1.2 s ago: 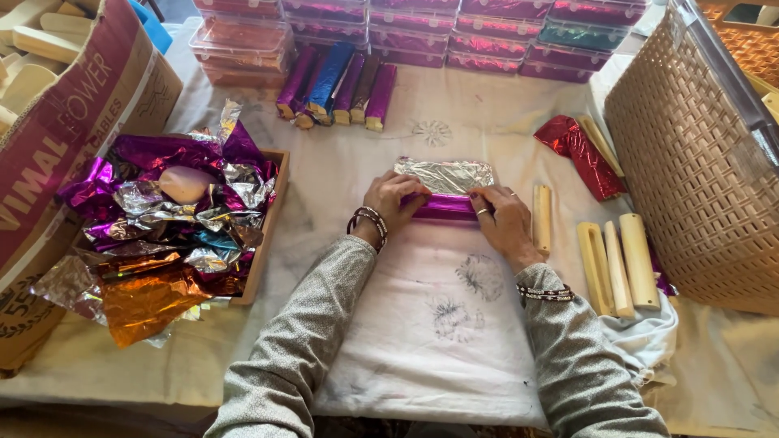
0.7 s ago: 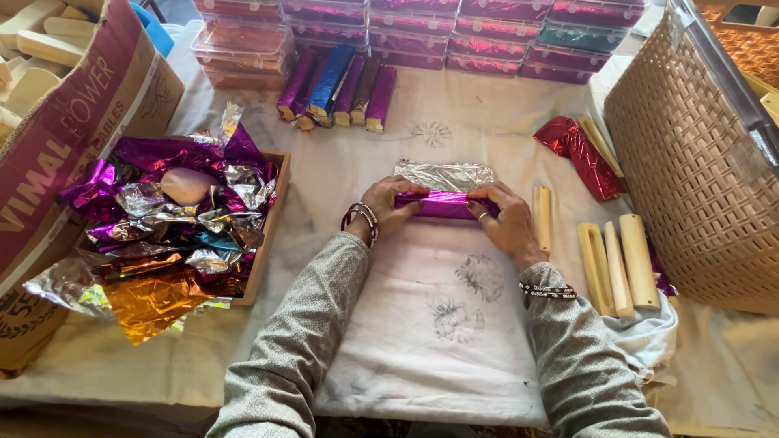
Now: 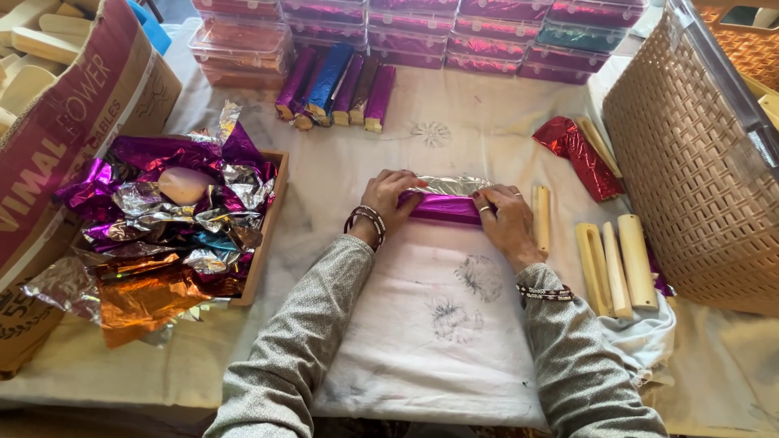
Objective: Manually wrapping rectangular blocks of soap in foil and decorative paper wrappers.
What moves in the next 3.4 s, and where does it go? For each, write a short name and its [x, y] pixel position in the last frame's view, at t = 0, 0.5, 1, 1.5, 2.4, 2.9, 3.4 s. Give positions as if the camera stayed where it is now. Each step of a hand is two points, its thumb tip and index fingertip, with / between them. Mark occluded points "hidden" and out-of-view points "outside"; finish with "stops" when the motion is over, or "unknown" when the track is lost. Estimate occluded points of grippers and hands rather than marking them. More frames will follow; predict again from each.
left hand: [417, 197]/[422, 185] [418, 213]/[422, 195] [422, 198]/[419, 195] [425, 206]/[421, 198] stops
right hand: [475, 197]/[477, 194] [462, 214]/[463, 197] [470, 200]/[470, 198] [469, 206]/[471, 195] [468, 206]/[465, 197] [460, 211]/[462, 204] [459, 214]/[464, 200]

